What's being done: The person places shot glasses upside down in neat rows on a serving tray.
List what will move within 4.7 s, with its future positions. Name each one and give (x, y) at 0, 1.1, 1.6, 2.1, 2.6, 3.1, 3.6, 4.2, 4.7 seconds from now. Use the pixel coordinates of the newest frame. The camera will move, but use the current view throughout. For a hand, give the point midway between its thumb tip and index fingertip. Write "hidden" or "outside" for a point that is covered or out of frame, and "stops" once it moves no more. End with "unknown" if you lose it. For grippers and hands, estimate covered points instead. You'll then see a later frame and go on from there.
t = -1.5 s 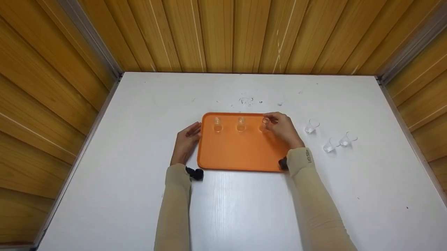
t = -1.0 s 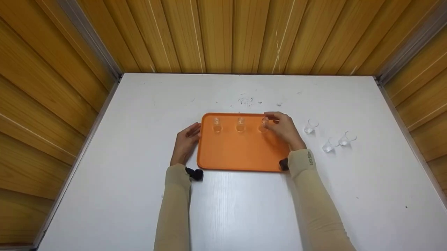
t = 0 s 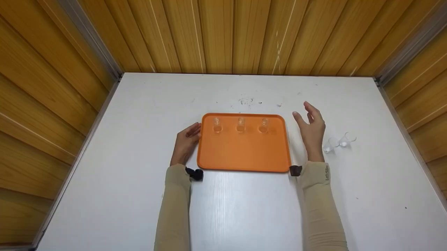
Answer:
clear shot glass: (347, 140) (347, 140) (347, 140) (347, 140) (347, 139) (347, 140) (350, 140) (357, 136) (363, 124)
right hand: (303, 110) (353, 126) (358, 136) (351, 141) (347, 144) (347, 145) (351, 143) (356, 141) (360, 129)

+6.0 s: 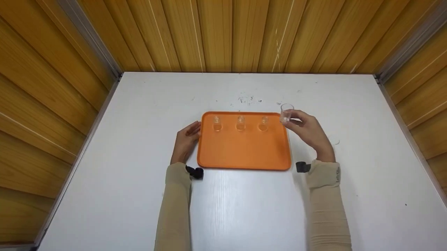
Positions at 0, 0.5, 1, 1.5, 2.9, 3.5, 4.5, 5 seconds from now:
clear shot glass: (286, 113) (249, 124) (231, 129) (224, 131) (218, 136) stops
right hand: (286, 120) (251, 128) (236, 133) (229, 135) (219, 134) (221, 133) (251, 127) (284, 125)

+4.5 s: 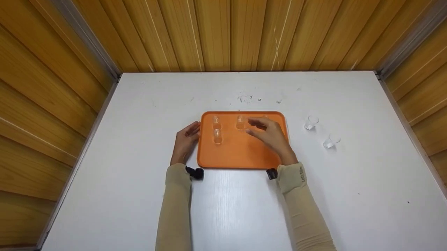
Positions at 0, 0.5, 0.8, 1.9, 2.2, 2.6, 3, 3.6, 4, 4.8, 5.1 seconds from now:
clear shot glass: (331, 142) (331, 142) (331, 142) (331, 142) (331, 142) (332, 141) (332, 141) (332, 141) (331, 138) (309, 122) (300, 121)
right hand: (251, 127) (284, 124) (302, 125) (340, 135) (339, 138) (334, 142) (332, 144) (332, 145) (330, 141) (308, 126) (300, 125)

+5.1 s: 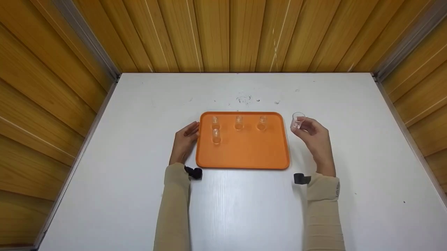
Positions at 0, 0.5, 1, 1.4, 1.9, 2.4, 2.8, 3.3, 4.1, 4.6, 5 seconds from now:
clear shot glass: (298, 121) (277, 124) (260, 130) (249, 134) (244, 134) (242, 133) (241, 133) (243, 133) (239, 136) stops
right hand: (298, 125) (278, 129) (263, 133) (253, 136) (249, 136) (248, 135) (248, 134) (247, 133) (241, 135) stops

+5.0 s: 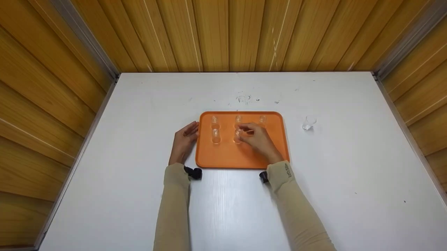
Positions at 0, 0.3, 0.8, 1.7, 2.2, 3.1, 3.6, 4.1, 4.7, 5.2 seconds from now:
clear shot glass: (309, 123) (309, 123) (309, 123) (309, 123) (309, 123) (309, 122) (308, 123) (309, 122) (303, 121) (291, 123)
right hand: (242, 133) (246, 131) (266, 123) (313, 116) (316, 121) (310, 129) (310, 129) (310, 128) (305, 127) (292, 130)

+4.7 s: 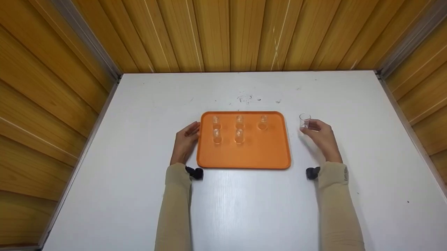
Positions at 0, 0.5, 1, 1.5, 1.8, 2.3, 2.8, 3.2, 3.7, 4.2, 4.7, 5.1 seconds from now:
clear shot glass: (305, 121) (292, 123) (278, 130) (270, 132) (269, 133) (267, 133) (265, 131) (266, 132) (267, 133) (264, 134) stops
right hand: (307, 127) (294, 130) (281, 134) (275, 135) (275, 135) (274, 135) (274, 133) (273, 132) (270, 132) (267, 132) stops

